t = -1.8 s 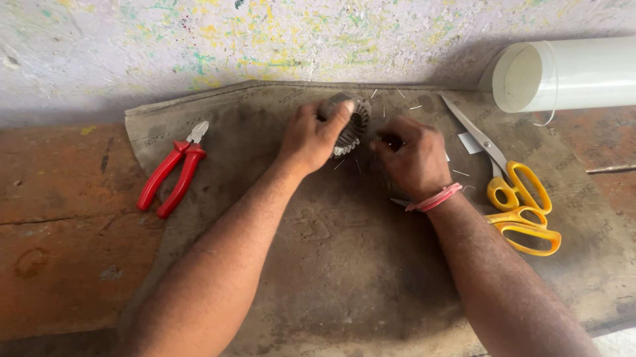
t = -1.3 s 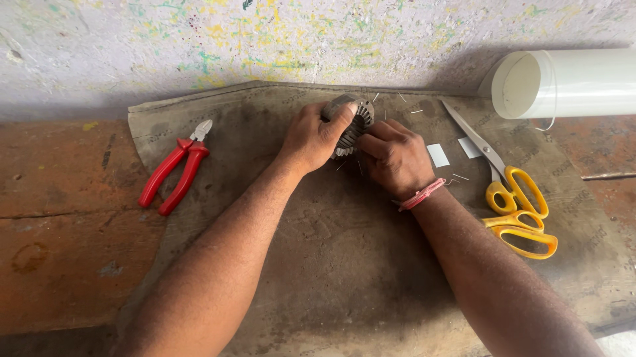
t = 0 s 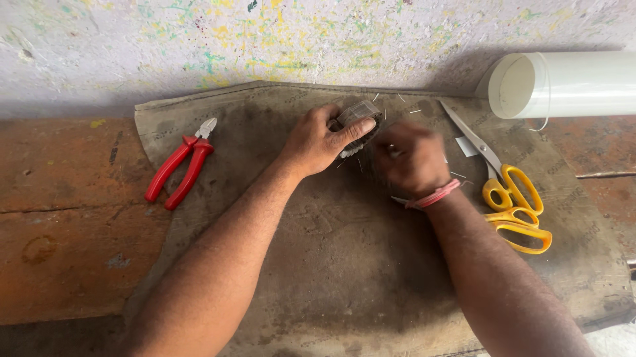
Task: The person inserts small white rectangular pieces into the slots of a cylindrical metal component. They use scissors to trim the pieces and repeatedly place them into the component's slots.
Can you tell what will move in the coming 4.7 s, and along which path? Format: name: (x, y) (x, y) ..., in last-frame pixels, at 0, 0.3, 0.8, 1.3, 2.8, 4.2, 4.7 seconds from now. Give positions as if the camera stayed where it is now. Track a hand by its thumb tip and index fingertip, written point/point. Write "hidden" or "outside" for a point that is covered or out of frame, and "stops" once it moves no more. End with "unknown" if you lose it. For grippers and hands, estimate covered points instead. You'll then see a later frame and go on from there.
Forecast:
small white rectangular piece: (438, 151) (438, 151) (438, 151) (438, 151) (435, 156) (385, 193) (383, 210)
left hand: (368, 128)/(349, 129) (347, 160)/(323, 117) (340, 135)/(325, 119) (347, 134)/(329, 109) (347, 117)/(344, 120) (389, 176)/(385, 169) (374, 183)/(379, 182)
right hand: (380, 148)/(377, 144) (443, 112)/(443, 111) (434, 119)/(439, 119) (426, 154)/(450, 155) (427, 154)/(436, 140) (395, 178)/(400, 170) (427, 204)/(437, 190)

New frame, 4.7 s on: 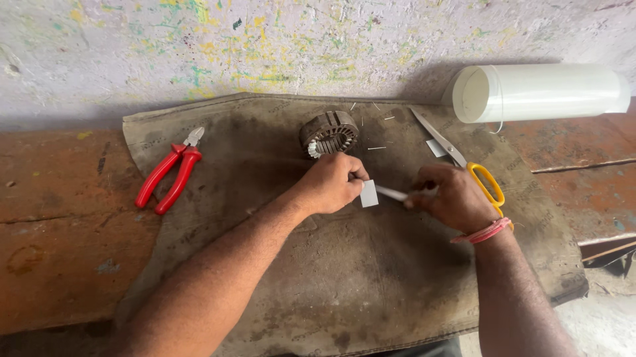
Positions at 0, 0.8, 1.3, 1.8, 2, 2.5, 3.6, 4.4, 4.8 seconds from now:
small white rectangular piece: (369, 193) (369, 201) (369, 200) (370, 201) (369, 201) (374, 197) (377, 189) stops
yellow-handled scissors: (452, 209) (463, 213) (463, 213) (463, 213) (463, 213) (462, 200) (464, 216) (460, 196) (459, 200)
left hand: (361, 182)/(365, 181) (363, 190)/(358, 185) (359, 190)/(359, 184) (357, 192)/(358, 190) (357, 192)/(358, 193) (358, 199)/(363, 194) (359, 196)/(357, 191) (361, 205)/(356, 201) (360, 205)/(356, 199)
right hand: (408, 200)/(417, 186) (371, 194)/(371, 183) (372, 195)/(373, 188) (374, 197)/(373, 192) (376, 198)/(376, 192) (412, 188)/(411, 173) (384, 194)/(398, 196) (385, 186)/(388, 178) (386, 183)/(388, 174)

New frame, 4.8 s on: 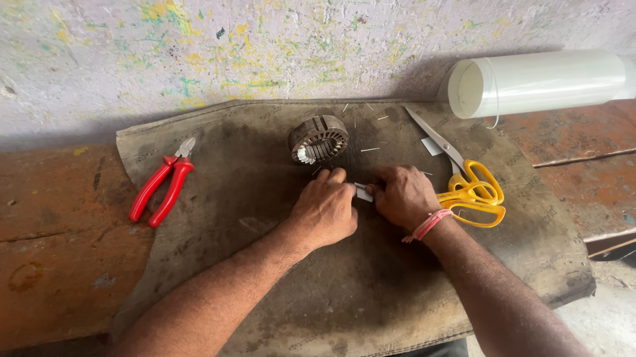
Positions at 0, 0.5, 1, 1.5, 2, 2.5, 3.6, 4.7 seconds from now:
small white rectangular piece: (363, 192) (360, 191) (363, 191) (356, 190) (359, 188) (359, 190) (350, 183) (310, 147)
yellow-handled scissors: (442, 200) (439, 197) (440, 203) (431, 214) stops
left hand: (344, 210)/(341, 204) (345, 209)/(342, 201) (348, 209)/(343, 197) (343, 192)/(348, 176) (338, 198)/(355, 172) (338, 197)/(352, 179) (341, 183)/(342, 177) (293, 135)/(291, 126)
right hand: (369, 186)/(371, 177) (367, 191)/(371, 181) (369, 183)/(378, 180) (379, 204)/(363, 189) (378, 209)/(362, 194) (380, 220)/(361, 202) (349, 194)/(349, 179) (326, 167)/(313, 147)

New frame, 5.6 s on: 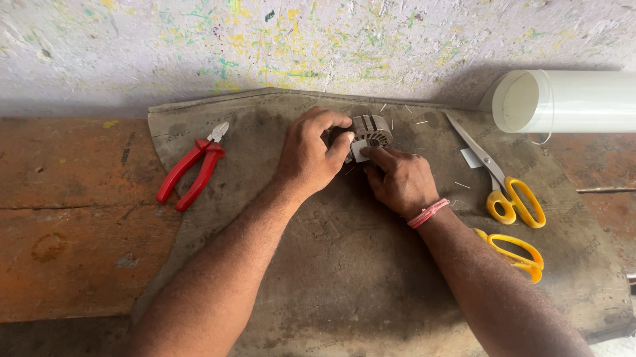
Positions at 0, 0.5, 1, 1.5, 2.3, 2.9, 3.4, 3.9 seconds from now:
slotted cylindrical metal stator: (367, 135) (370, 135) (379, 145) stops
small white rectangular piece: (360, 150) (362, 149) (376, 161) (392, 175) (386, 150) (398, 114) (393, 108) (392, 109)
yellow scissors with round thumb loop: (497, 173) (497, 173) (497, 173) (498, 174) (434, 189) (419, 188) stops
left hand: (348, 134)/(346, 126) (350, 136)/(349, 127) (371, 164)/(387, 142) (394, 179)/(397, 179) (386, 148)/(387, 156) (398, 109)/(396, 122) (392, 108)/(391, 122) (389, 109)/(390, 122)
right hand: (368, 169)/(364, 152) (370, 162)/(370, 156) (387, 166)/(391, 164) (499, 198)/(514, 187) (469, 257)/(433, 199) (445, 256)/(420, 202) (433, 252)/(420, 199) (437, 251)/(421, 200)

